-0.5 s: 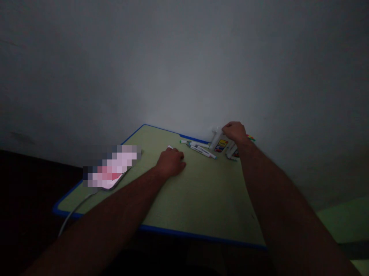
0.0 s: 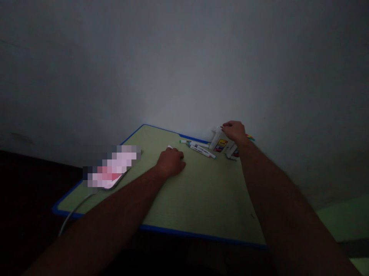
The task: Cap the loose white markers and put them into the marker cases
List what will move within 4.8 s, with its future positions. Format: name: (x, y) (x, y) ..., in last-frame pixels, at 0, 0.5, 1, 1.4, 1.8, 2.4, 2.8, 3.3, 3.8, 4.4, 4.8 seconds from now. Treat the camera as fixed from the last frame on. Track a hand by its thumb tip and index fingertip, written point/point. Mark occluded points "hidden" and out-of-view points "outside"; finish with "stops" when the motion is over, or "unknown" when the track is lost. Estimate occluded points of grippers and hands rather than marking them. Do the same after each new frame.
white cap with pink end: (170, 146) (170, 146) (170, 146) (170, 146) (170, 146) (170, 146) (170, 146) (172, 149) (174, 155) (184, 151) (180, 146)
left hand: (184, 163)/(182, 159) (184, 162)/(182, 159) (185, 162)/(182, 159) (184, 162)/(182, 158) (184, 163)/(182, 158) (183, 159)/(181, 160) (168, 153)/(171, 143) (169, 154)/(174, 148) (171, 155)/(173, 153) (183, 152)/(183, 149) (181, 147)/(183, 144)
right hand: (223, 129)/(223, 126) (229, 125)/(227, 122) (222, 147)/(220, 149) (212, 157)/(208, 152) (209, 160)/(205, 153) (209, 161)/(205, 156) (208, 162)/(206, 153) (208, 162)/(205, 155) stops

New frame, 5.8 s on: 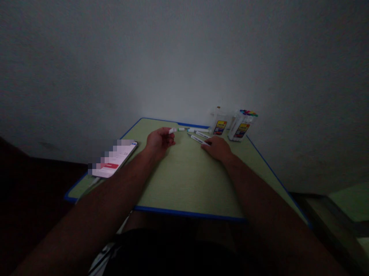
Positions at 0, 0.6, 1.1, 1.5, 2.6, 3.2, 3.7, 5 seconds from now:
white marker with pink end: (201, 140) (199, 141) (197, 127) (200, 131) (201, 131) (200, 132) (200, 132) (195, 133)
left hand: (171, 131)/(172, 131) (171, 132)/(173, 131) (169, 132)/(171, 131) (170, 132)/(171, 132) (178, 136)/(178, 134) (178, 136)/(178, 135) (179, 137)/(179, 135) (171, 132)/(170, 129)
right hand: (202, 145)/(204, 144) (204, 145)/(205, 145) (202, 137)/(203, 138) (201, 134)/(200, 132) (201, 137)/(199, 133) (200, 138)/(199, 133) (200, 138)/(199, 133) (203, 138)/(203, 137)

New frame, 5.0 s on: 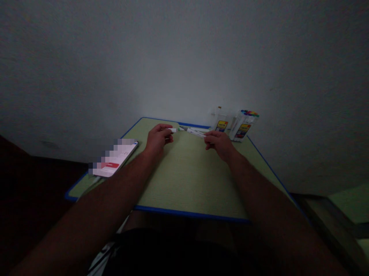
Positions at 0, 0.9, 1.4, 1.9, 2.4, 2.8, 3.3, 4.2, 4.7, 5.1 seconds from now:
white marker with pink end: (195, 133) (194, 134) (194, 137) (193, 137) (192, 139) (192, 140) (194, 138) (188, 139) stops
white cap with pink end: (172, 130) (171, 130) (177, 134) (179, 134) (179, 135) (180, 137) (180, 141) (176, 134) (175, 136) (172, 135)
left hand: (172, 131)/(171, 128) (172, 131)/(170, 128) (177, 134)/(176, 131) (178, 134)/(177, 132) (184, 138)/(182, 134) (186, 140)/(184, 136) (183, 145)/(182, 142) (184, 140)/(181, 135) (183, 141)/(181, 136) (180, 136)/(178, 134)
right hand: (204, 138)/(204, 137) (204, 138)/(205, 141) (202, 141)/(203, 143) (202, 141)/(203, 143) (200, 144)/(200, 145) (200, 144)/(199, 144) (196, 137)/(201, 134) (196, 144)/(197, 143) (198, 142)/(199, 142) (200, 138)/(201, 135)

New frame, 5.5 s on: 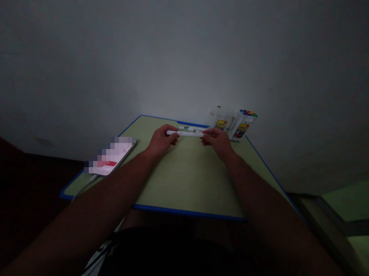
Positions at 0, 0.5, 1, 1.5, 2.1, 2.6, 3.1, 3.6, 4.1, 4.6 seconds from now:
white marker with pink end: (188, 134) (187, 135) (187, 136) (191, 132) (193, 135) (186, 135) (188, 134) (194, 133) (203, 133) (194, 133)
white cap with pink end: (171, 133) (171, 135) (171, 134) (175, 130) (181, 132) (174, 135) (173, 129) (183, 127) (217, 125) (208, 131)
left hand: (179, 134)/(177, 132) (183, 139)/(181, 133) (180, 137)/(177, 135) (177, 132)/(174, 128) (183, 135)/(181, 130) (171, 138)/(173, 135) (173, 129)/(172, 127) (184, 134)/(182, 127) (190, 146)/(190, 140) (181, 141)/(181, 135)
right hand: (201, 134)/(203, 134) (199, 137)/(202, 136) (198, 137)/(201, 137) (204, 135)/(206, 134) (201, 141)/(202, 137) (194, 137)/(197, 132) (199, 141)/(201, 139) (196, 139)/(198, 136) (194, 137)/(199, 133) (208, 125)/(209, 130)

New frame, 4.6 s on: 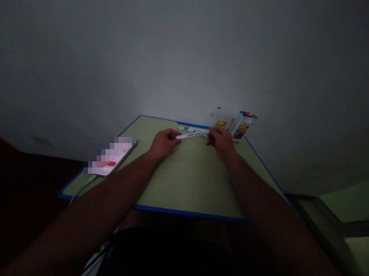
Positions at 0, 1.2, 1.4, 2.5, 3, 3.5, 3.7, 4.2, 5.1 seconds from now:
white marker with pink end: (194, 134) (195, 132) (195, 132) (196, 131) (205, 125) (234, 108) (240, 106) (229, 111) (216, 121)
white cap with pink end: (208, 132) (210, 130) (210, 130) (211, 128) (221, 124) (251, 111) (257, 106) (238, 104) (220, 110)
left hand: (181, 141)/(181, 136) (178, 136)/(178, 133) (179, 135)/(178, 133) (177, 129)/(179, 140) (180, 142)/(179, 141) (180, 147)/(179, 145) stops
right hand: (208, 126)/(208, 130) (211, 128)/(212, 129) (211, 127)/(212, 130) (212, 128)/(212, 127) (222, 121)/(224, 124) (257, 107)/(258, 111) (264, 102)/(265, 105) (242, 101)/(243, 100) (224, 109)/(224, 108)

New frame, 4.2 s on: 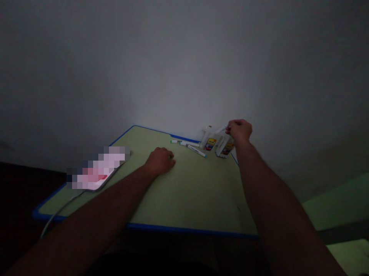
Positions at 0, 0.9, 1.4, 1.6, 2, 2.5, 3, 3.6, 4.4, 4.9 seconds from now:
white marker with pink end: (220, 130) (208, 137) stops
white cap with pink end: (227, 126) (212, 129) stops
left hand: (174, 161)/(172, 158) (174, 161)/(172, 158) (174, 161)/(172, 158) (174, 161)/(172, 158) (174, 161)/(172, 158) (173, 159)/(171, 157) (172, 158)/(171, 157) (172, 158)/(171, 156) (168, 153)/(173, 146) (175, 151)/(181, 144)
right hand: (230, 123)/(231, 122) (215, 128)/(215, 127) (215, 129)/(215, 127) (216, 128)/(216, 126) (214, 133)/(213, 138) (209, 151)/(205, 151) (204, 156)/(203, 154) (204, 157)/(201, 155) (204, 161)/(203, 160) (205, 162)/(202, 159)

